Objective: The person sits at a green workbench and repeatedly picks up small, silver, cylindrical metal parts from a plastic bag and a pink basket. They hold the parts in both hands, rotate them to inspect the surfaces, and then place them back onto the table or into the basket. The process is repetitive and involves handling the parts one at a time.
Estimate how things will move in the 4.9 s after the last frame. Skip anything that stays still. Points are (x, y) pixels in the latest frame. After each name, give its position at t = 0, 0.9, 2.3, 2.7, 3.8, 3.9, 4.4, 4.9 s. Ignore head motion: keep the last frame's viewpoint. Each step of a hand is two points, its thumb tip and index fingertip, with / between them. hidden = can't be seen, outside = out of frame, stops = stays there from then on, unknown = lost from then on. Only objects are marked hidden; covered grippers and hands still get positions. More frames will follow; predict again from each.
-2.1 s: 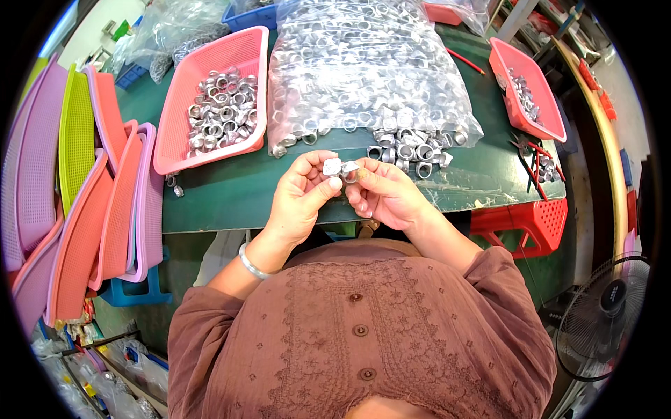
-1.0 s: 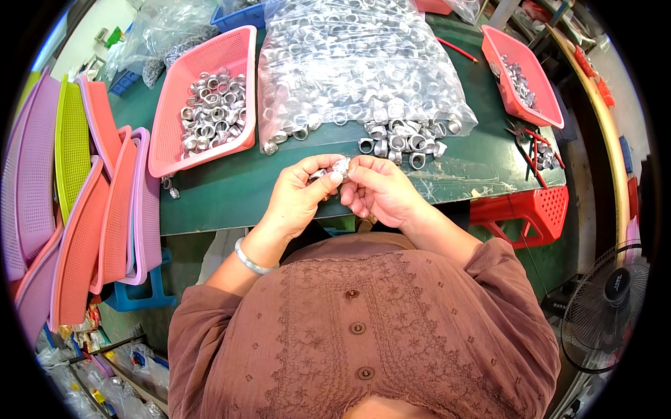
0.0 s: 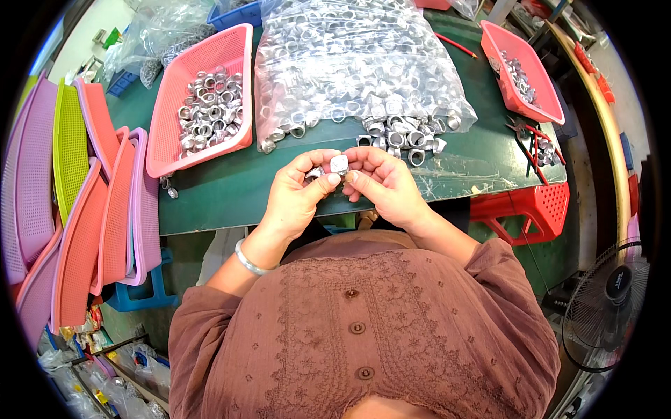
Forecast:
right hand: (349, 174)/(340, 160) (349, 173)/(340, 162) (347, 184)/(344, 161) stops

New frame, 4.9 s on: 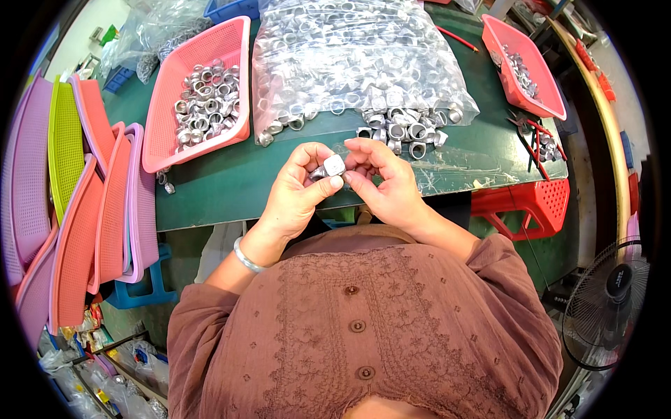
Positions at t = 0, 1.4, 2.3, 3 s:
silver square-faced ring: (318, 173) (330, 178) (341, 168) (375, 152)
silver square-faced ring: (333, 166) (329, 157) (319, 156) (324, 162)
left hand: (341, 180)/(331, 157) (321, 156)/(333, 153) (304, 155)/(323, 152) (316, 159)/(329, 157)

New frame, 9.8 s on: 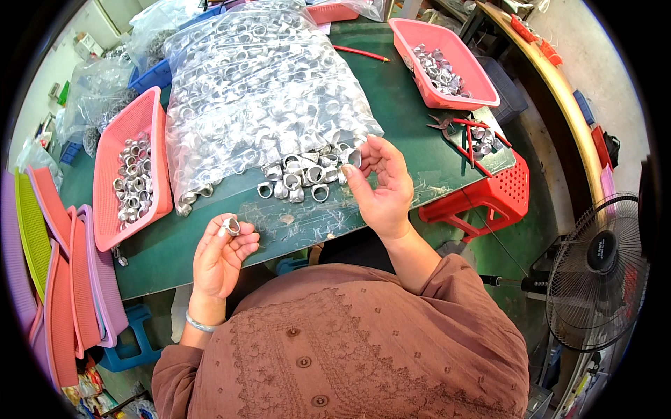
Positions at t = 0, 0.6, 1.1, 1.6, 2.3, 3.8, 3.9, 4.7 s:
silver square-faced ring: hidden hidden (231, 226) (231, 226) (235, 227) (245, 229) (244, 228) (230, 223)
silver square-faced ring: hidden hidden hidden hidden hidden (284, 200) (281, 200) (262, 193)
right hand: (345, 171)/(368, 138) (358, 166)/(371, 135) (364, 162)/(370, 135) (364, 163)/(370, 134) (409, 108)/(411, 92) (291, 213)/(291, 164) (288, 213)/(288, 163) (267, 202)/(262, 166)

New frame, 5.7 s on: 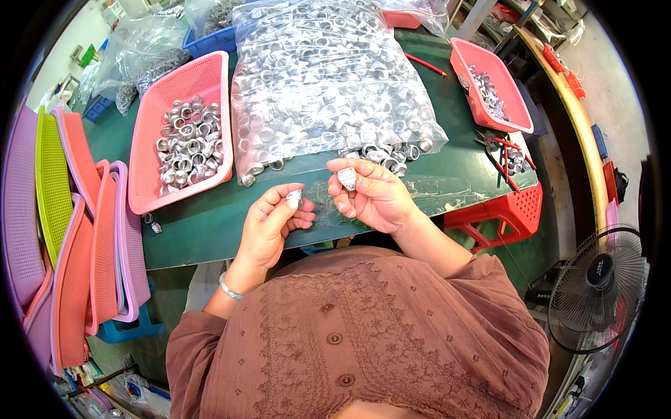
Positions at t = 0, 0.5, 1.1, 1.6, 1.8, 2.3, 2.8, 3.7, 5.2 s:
silver square-faced ring: (294, 198) (297, 197) (297, 207) (297, 207) (297, 208) (305, 201) (311, 194) (319, 194) (315, 202)
silver square-faced ring: (347, 178) (349, 181) (335, 189) (330, 195) (330, 194) (331, 191) (342, 186) (349, 189) hidden
left hand: (292, 197)/(302, 186) (296, 196)/(306, 186) (322, 205)/(321, 181) (328, 208)/(331, 183) (328, 208)/(330, 182) (325, 202)/(330, 181) (339, 196)/(341, 180) (346, 192)/(350, 185) (339, 203)/(339, 190)
right hand: (359, 175)/(333, 165) (360, 178)/(336, 167) (345, 184)/(323, 169) (337, 188)/(319, 163) (341, 186)/(324, 161) (348, 187)/(330, 161) (358, 191)/(341, 168) (356, 198)/(344, 174) (388, 175)/(389, 147)

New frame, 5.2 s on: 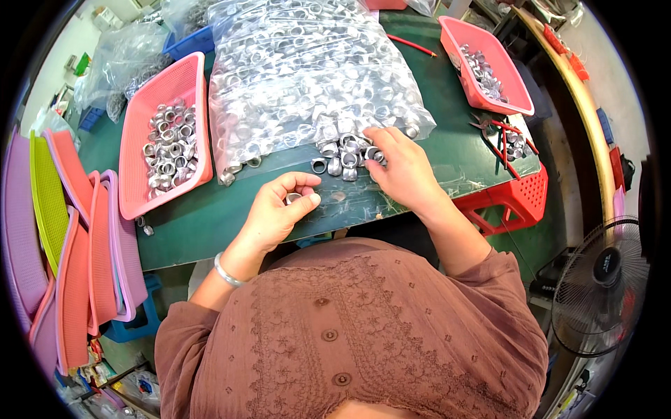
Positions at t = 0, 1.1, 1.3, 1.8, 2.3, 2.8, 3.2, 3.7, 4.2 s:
silver square-faced ring: (294, 198) (285, 199) (277, 201) (153, 136) hidden hidden hidden hidden hidden
silver square-faced ring: (375, 156) (311, 187) (302, 187) (165, 119) hidden hidden hidden hidden hidden
left hand: (318, 198)/(319, 184) (310, 199)/(310, 179) (302, 199)/(300, 183) (167, 127)/(164, 120) (164, 140)/(156, 124) (265, 227)/(259, 206) (271, 232)/(265, 210) stops
right hand: (371, 166)/(370, 136) (323, 202)/(324, 159) (314, 204)/(312, 163) (376, 185)/(374, 166) (498, 134)/(499, 122) (483, 82)/(477, 63) (478, 80)/(470, 59) (508, 82)/(515, 61) (510, 85)/(518, 66)

